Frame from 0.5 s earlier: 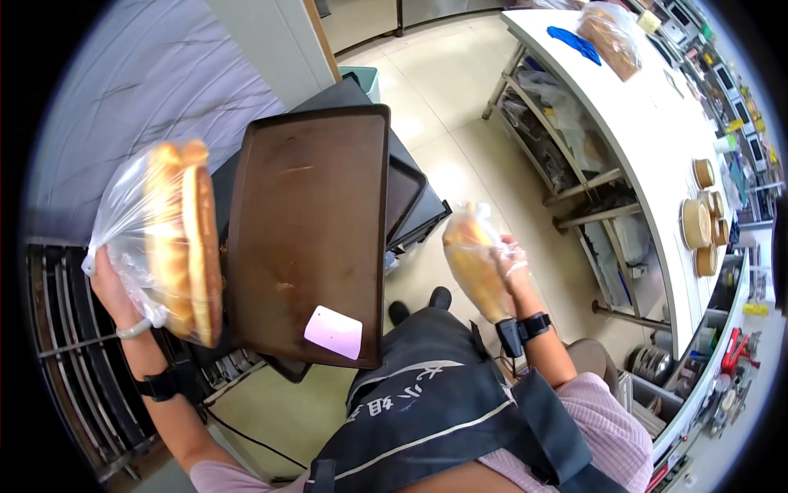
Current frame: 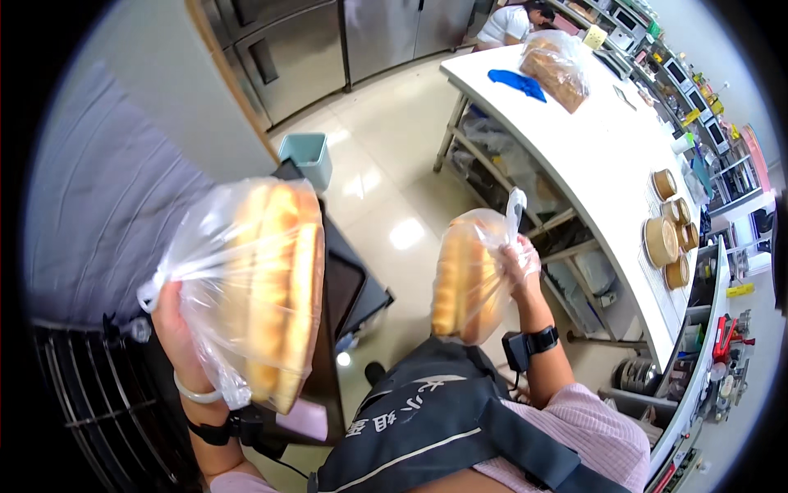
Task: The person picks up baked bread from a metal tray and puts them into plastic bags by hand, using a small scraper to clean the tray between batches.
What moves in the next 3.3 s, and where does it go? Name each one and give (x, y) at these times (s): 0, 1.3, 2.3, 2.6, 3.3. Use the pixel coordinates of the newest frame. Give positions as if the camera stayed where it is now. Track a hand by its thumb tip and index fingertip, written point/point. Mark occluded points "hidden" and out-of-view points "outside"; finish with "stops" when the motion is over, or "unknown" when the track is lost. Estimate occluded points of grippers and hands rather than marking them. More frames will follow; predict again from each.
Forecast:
clear plastic bag of bread: (255, 291) (283, 33) (150, 110) (125, 144) (118, 187)
clear plastic bag of bread: (472, 275) (314, 14) (159, 90) (130, 126) (130, 159)
left hand: (172, 284)/(192, 268) (315, 27)/(305, 29) (163, 95)/(159, 98) (132, 131)/(128, 137) (130, 171)/(126, 173)
right hand: (503, 247)/(506, 235) (312, 21)/(303, 25) (134, 79)/(143, 74) (100, 137)/(106, 137) (60, 207)/(59, 210)

